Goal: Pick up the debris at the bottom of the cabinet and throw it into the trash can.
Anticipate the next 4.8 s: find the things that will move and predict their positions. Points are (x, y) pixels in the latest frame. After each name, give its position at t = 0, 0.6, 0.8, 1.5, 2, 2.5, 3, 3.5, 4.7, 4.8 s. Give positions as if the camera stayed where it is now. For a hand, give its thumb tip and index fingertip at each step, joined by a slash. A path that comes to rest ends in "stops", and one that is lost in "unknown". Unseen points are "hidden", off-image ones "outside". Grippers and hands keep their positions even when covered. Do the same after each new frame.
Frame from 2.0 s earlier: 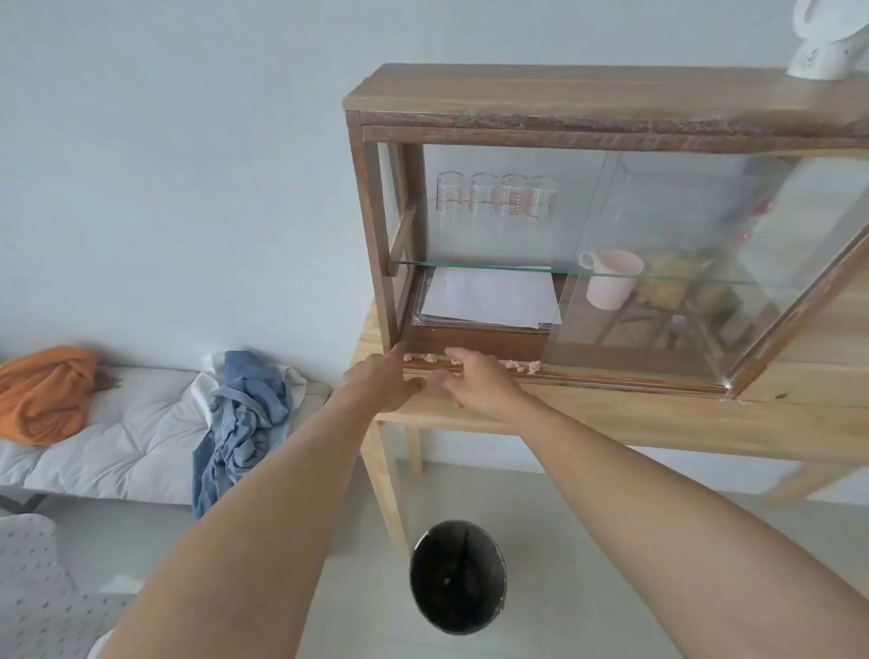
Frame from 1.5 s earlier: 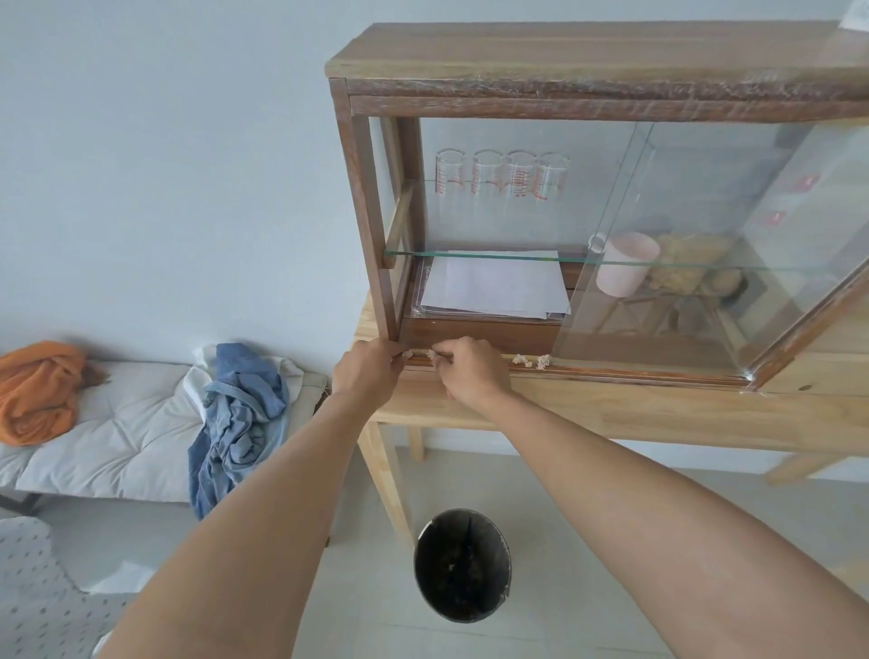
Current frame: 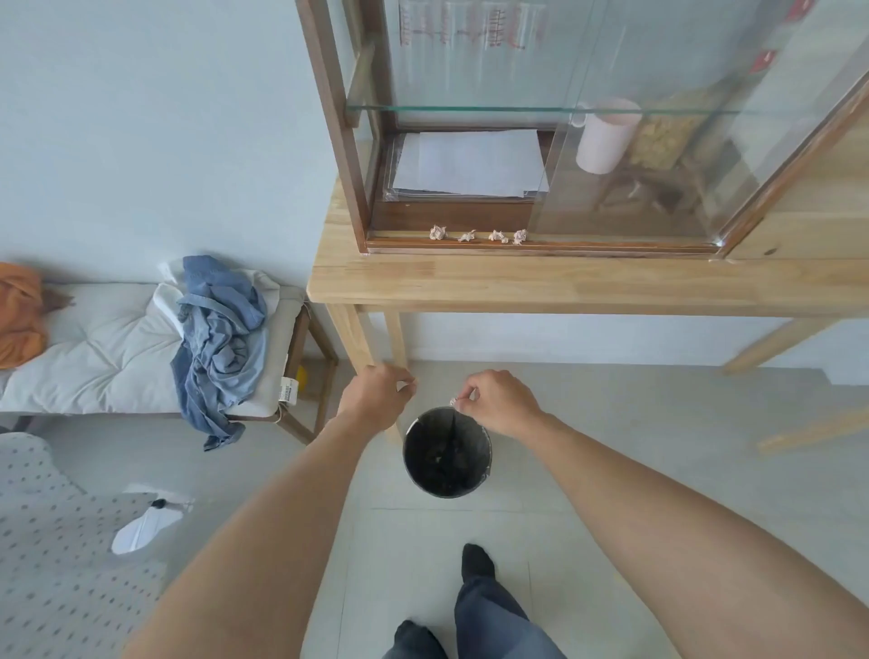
small crumpled paper scrap: (403, 386) (434, 436) hidden hidden hidden hidden hidden hidden hidden hidden
small crumpled paper scrap: (455, 402) (452, 448) hidden hidden hidden hidden hidden hidden hidden hidden
small crumpled paper scrap: (437, 232) (437, 232) (437, 232) (437, 232) (437, 232) (439, 230) (429, 252) (413, 336) hidden hidden
small crumpled paper scrap: (467, 235) (467, 235) (467, 235) (467, 235) (467, 235) (467, 234) (469, 252) (479, 342) hidden hidden
left hand: (412, 380)/(414, 378) (423, 385)/(419, 369) (419, 376)/(414, 355) (397, 314)/(387, 284) (424, 243)/(419, 217) (436, 229)/(441, 226) (430, 249)/(431, 251) (420, 331)/(422, 332) (433, 376)/(429, 362) (432, 366)/(428, 350)
right hand: (457, 403)/(462, 408) (471, 390)/(474, 388) (471, 379)/(473, 376) (461, 310)/(464, 289) (466, 249)/(465, 231) (474, 237)/(465, 237) (475, 249)/(474, 257) (480, 341)/(475, 346) (477, 376)/(478, 366) (479, 367)/(480, 356)

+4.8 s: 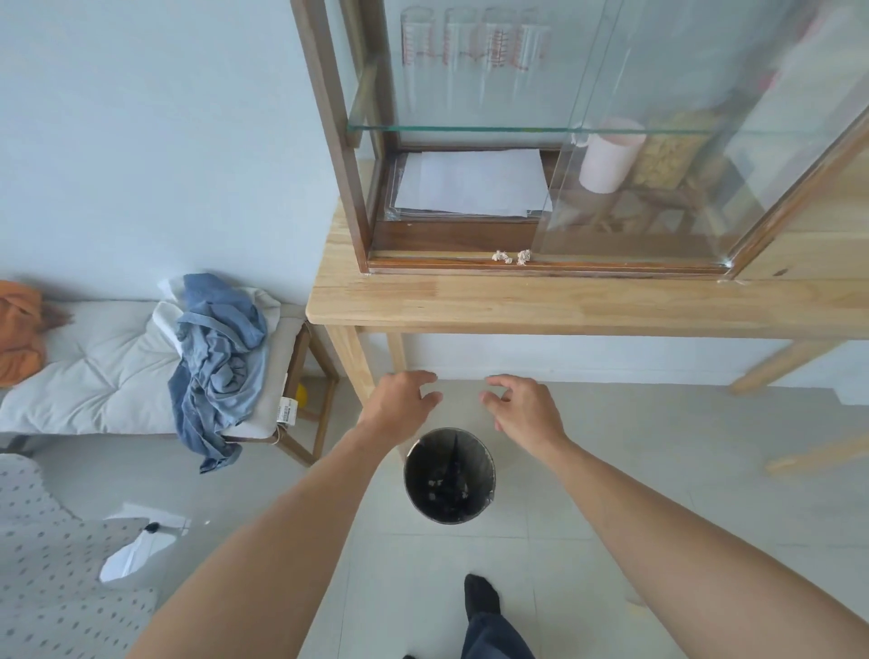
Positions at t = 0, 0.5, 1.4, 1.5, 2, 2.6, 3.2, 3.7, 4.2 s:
small crumpled paper scrap: (502, 257) (502, 257) (496, 259) (498, 258) (488, 267) (451, 330) (437, 396) (442, 441) hidden
small crumpled paper scrap: (523, 255) (523, 255) (514, 260) (515, 261) (522, 268) (501, 328) (488, 406) (468, 441) hidden
left hand: (435, 389)/(431, 373) (439, 305)/(435, 287) (510, 257)/(507, 246) (515, 257)/(508, 249) (499, 261)/(494, 261) (460, 322)/(457, 320) (446, 390)/(443, 389) (440, 403)/(435, 394) (431, 388)/(425, 376)
right hand: (483, 391)/(484, 380) (513, 303)/(509, 294) (527, 265)/(523, 261) (529, 265)/(522, 262) (526, 264)/(519, 260) (505, 327)/(497, 324) (487, 403)/(479, 400) (479, 411)/(477, 407) (493, 388)/(489, 380)

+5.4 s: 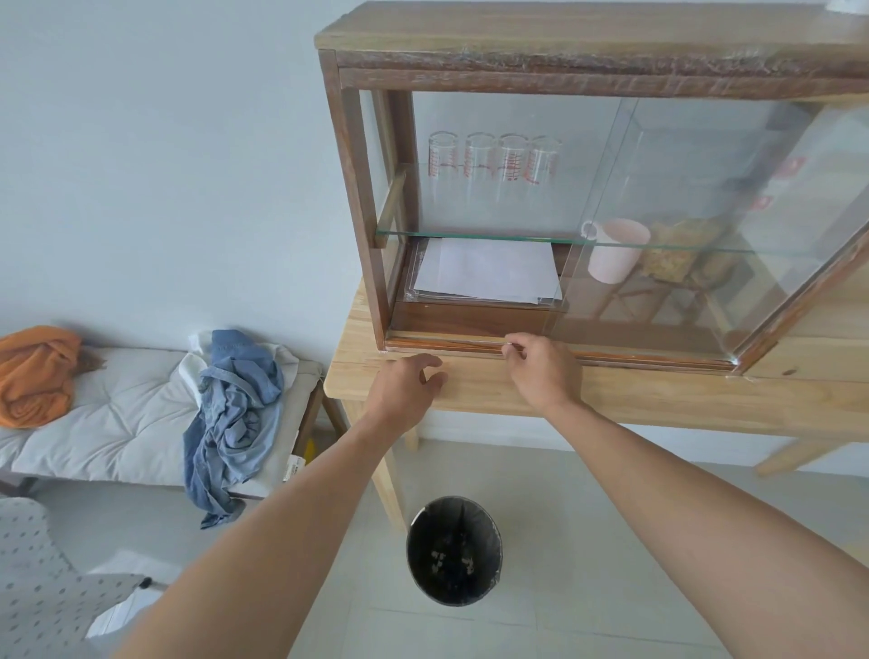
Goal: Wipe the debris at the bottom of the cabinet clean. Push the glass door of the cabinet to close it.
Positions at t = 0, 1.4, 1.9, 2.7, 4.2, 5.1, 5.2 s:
tiny white crumb: (508, 345) (493, 393) (468, 513) hidden hidden hidden hidden
sliding glass cabinet door: (693, 242) (693, 242) (693, 242) (693, 242) (653, 238) (599, 235) (596, 234)
left hand: (441, 369)/(439, 359) (442, 390)/(438, 363) (438, 396)/(435, 364) (443, 392)/(439, 361) (410, 337)/(357, 261) stops
right hand: (510, 345)/(505, 338) (496, 401)/(486, 398) (468, 513)/(467, 518) (500, 467)/(501, 456) (551, 284)/(562, 193) (505, 279)/(507, 188) (501, 277)/(504, 187)

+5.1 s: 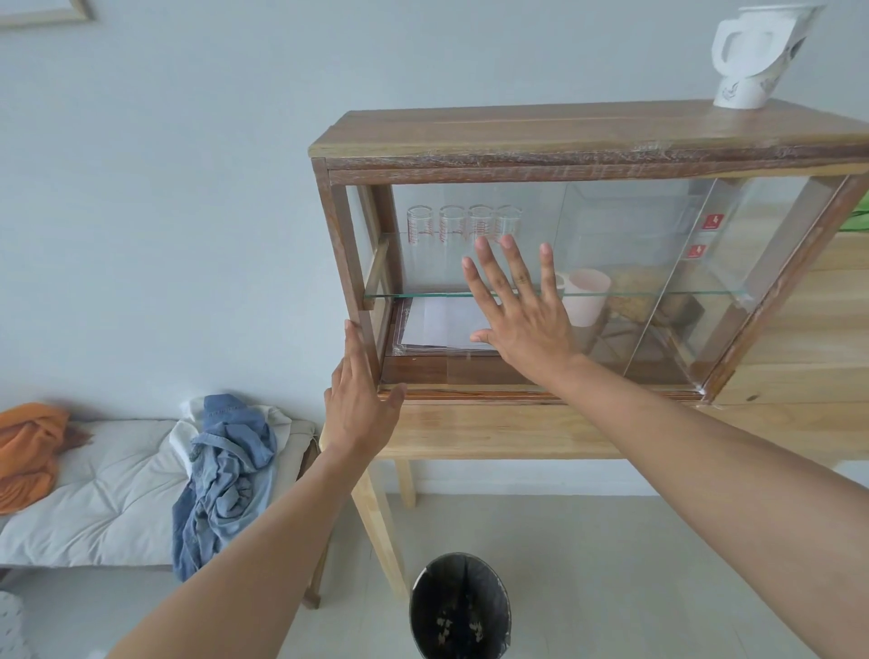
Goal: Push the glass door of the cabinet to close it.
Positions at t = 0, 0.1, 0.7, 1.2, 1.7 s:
sliding glass cabinet door: (565, 285) (562, 284) (536, 285) (499, 287) (469, 289)
right hand: (484, 330)/(477, 253) (480, 329)/(474, 253) (451, 326)/(446, 251) (413, 327)/(400, 252) (390, 329)/(376, 252)

